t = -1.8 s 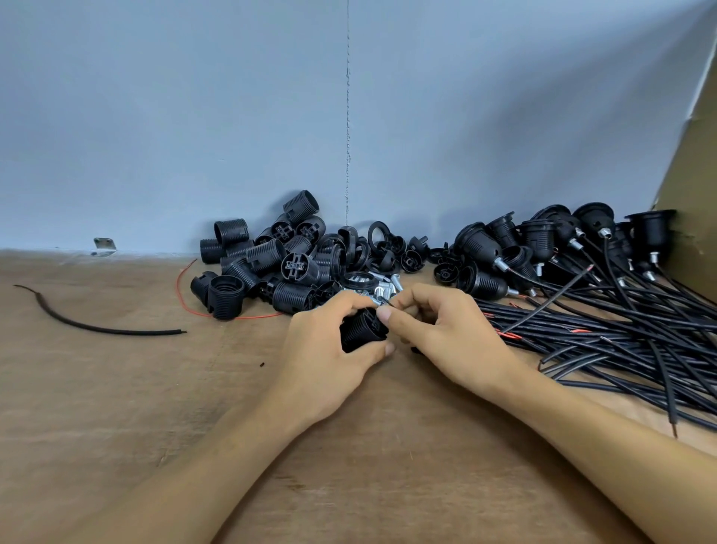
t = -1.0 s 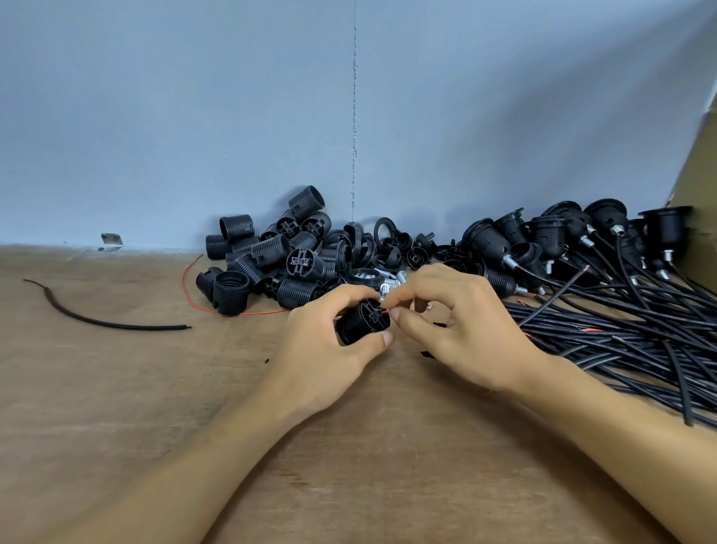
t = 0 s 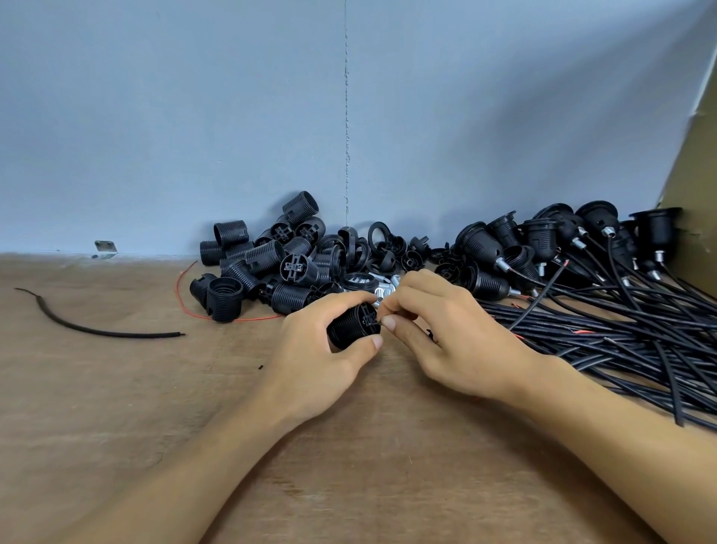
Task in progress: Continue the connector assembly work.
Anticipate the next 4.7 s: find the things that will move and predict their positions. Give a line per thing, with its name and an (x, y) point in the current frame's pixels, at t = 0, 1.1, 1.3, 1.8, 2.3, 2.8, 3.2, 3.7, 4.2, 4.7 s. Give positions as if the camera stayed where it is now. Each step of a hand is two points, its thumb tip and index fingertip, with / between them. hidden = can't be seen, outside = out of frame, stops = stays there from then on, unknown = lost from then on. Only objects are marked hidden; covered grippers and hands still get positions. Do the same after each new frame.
black socket cap with cable: hidden hidden hidden hidden (427, 367) (431, 363) (434, 343) (427, 306) (404, 319) (389, 325)
left hand: (378, 338)/(385, 298) (387, 347)/(386, 316) (386, 344)/(388, 319) (389, 345)/(386, 316) (392, 346)/(389, 321) (393, 343)/(390, 321) (383, 325)/(356, 284) (373, 333)/(359, 298) (380, 342)/(371, 296) (418, 361)/(378, 304)
right hand: (390, 316)/(386, 322) (383, 330)/(387, 331) (383, 329)/(384, 331) (383, 323)/(384, 333) (384, 320)/(387, 328) (381, 313)/(386, 323) (427, 366)/(408, 335) (426, 299)/(412, 299) (396, 330)/(396, 307) (376, 347)/(386, 317)

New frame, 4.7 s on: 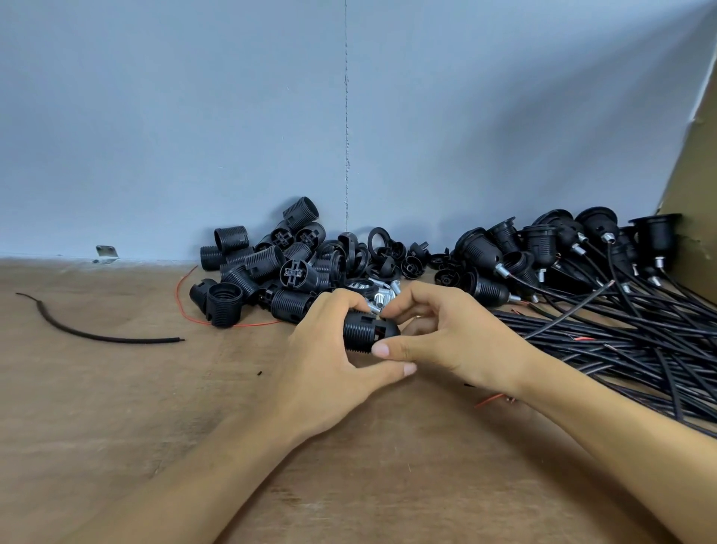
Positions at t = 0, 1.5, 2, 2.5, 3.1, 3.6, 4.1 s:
left hand: (416, 368)/(377, 310) (397, 348)/(372, 318) (396, 354)/(389, 291) (413, 348)/(378, 325) (404, 340)/(363, 311) (402, 341)/(365, 308) (391, 340)/(365, 323)
right hand: (375, 354)/(385, 323) (364, 339)/(363, 321) (376, 343)/(371, 323) (383, 371)/(358, 329) (385, 359)/(374, 328) (387, 357)/(380, 329) (376, 364)/(373, 329)

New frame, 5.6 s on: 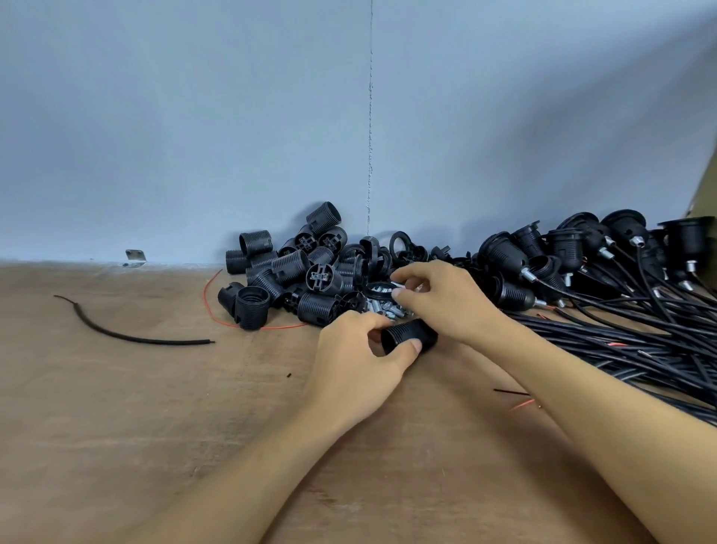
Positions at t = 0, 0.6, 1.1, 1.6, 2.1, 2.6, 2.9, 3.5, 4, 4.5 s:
black threaded socket body: (403, 339) (401, 340) (402, 338) (403, 321) (407, 324) (416, 315) (416, 316) (411, 318) (406, 305) (408, 308)
black socket cap with cable: (427, 333) (424, 335) (430, 336) (432, 323) (434, 325) (444, 318) (444, 320) (439, 320) (433, 313) (433, 319)
black plastic ring: (380, 292) (374, 277) (373, 309) (379, 315) (383, 317) (396, 310) (396, 305) (387, 314) (387, 299) (390, 296)
left hand: (419, 341)/(406, 329) (381, 301)/(384, 313) (366, 298)/(371, 321) (380, 316)/(379, 337) (385, 322)/(379, 338) (400, 338)/(396, 335) (395, 311)/(408, 318) (389, 341)/(397, 290) (395, 318)/(409, 276) (388, 313)/(389, 278)
right hand: (395, 295)/(386, 282) (387, 300)/(385, 291) (418, 352)/(406, 310) (420, 339)/(409, 295) (419, 337)/(409, 296) (444, 300)/(426, 303) (443, 303)/(425, 299) (439, 308)/(425, 301) (433, 298)/(427, 300) (418, 320)/(420, 323)

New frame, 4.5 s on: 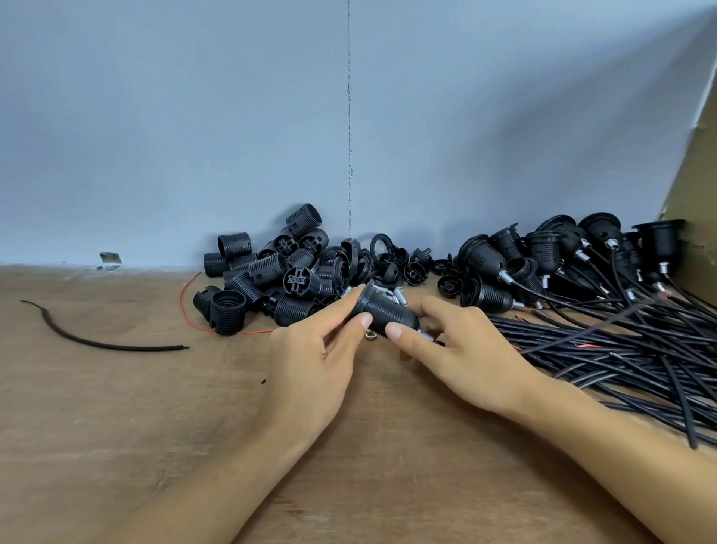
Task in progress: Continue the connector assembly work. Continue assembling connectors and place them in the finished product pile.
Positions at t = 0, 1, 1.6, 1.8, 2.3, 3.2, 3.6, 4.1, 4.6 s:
black threaded socket body: (383, 311) (386, 317) (391, 324) (385, 324) (387, 320) (397, 324) (394, 324) (403, 312) (398, 325)
black socket cap with cable: (408, 322) (406, 329) (405, 338) (395, 343) (407, 331) (422, 329) (420, 330) (426, 317) (422, 331)
black plastic ring: (365, 299) (370, 302) (378, 307) (376, 305) (372, 304) (380, 320) (376, 319) (385, 306) (380, 322)
left hand: (363, 317)/(364, 281) (364, 316)/(368, 288) (368, 320)/(375, 295) (368, 319)/(376, 293) (367, 304)/(378, 339) (360, 329)/(386, 293) (355, 309)/(371, 296) (357, 299)/(369, 301) (363, 302)/(376, 290)
right hand: (392, 324)/(397, 326) (386, 335)/(389, 318) (379, 351)/(390, 306) (388, 336)/(390, 300) (389, 342)/(390, 293) (402, 341)/(396, 284) (399, 345)/(392, 285) (406, 332)/(403, 276) (399, 345)/(393, 287)

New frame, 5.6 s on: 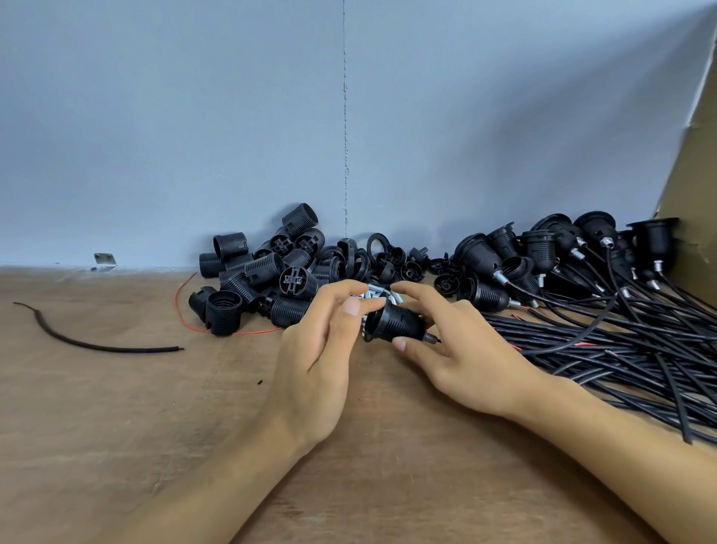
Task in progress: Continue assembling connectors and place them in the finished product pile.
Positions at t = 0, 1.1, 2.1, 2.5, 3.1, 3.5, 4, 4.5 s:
black threaded socket body: (393, 322) (479, 216) (449, 238) stops
black socket cap with cable: (417, 329) (497, 215) (465, 237) stops
black plastic ring: (376, 320) (470, 216) (441, 237) stops
left hand: (351, 296)/(375, 289) (372, 315)/(385, 346) (378, 341)/(383, 350) (375, 342)/(382, 352) (383, 349)/(385, 359) (345, 338)/(359, 324) (339, 330)/(346, 304) (351, 334)/(363, 314)
right hand: (394, 339)/(388, 282) (497, 221)/(492, 204) (369, 294)/(367, 291) (367, 275)/(373, 259) (373, 268)/(378, 272) (386, 278)/(382, 280) (366, 319)/(361, 306) (374, 322)/(372, 323)

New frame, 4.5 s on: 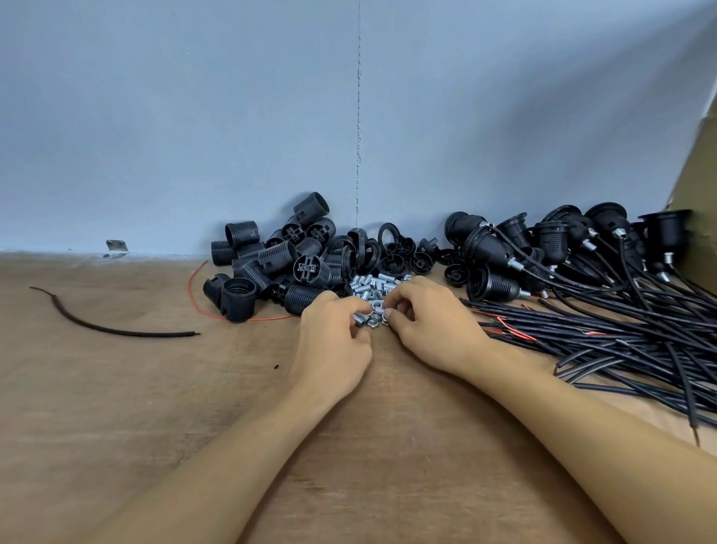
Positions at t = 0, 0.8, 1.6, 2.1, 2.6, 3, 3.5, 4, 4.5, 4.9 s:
small threaded metal tube: hidden (384, 319) (394, 317) (387, 326) (391, 325) (389, 323) (382, 306) (391, 295) (392, 297) (391, 301)
small metal nut: hidden (372, 328) (381, 328) (380, 323) (382, 324) (384, 325) (375, 307) (382, 292) (386, 297) (384, 301)
left hand: (364, 321)/(375, 302) (389, 331)/(390, 318) (380, 329)/(392, 324) (377, 331)/(386, 330) (380, 333)/(387, 331) (393, 332)/(390, 330) (378, 318)/(382, 304) (386, 315)/(384, 269) (384, 314)/(397, 281) (377, 308)/(398, 281)
right hand: (386, 310)/(384, 311) (384, 313)/(390, 317) (392, 317)/(383, 309) (387, 326)/(381, 322) (390, 322)/(390, 317) (388, 318)/(391, 312) (382, 297)/(389, 323) (393, 286)/(395, 313) stops

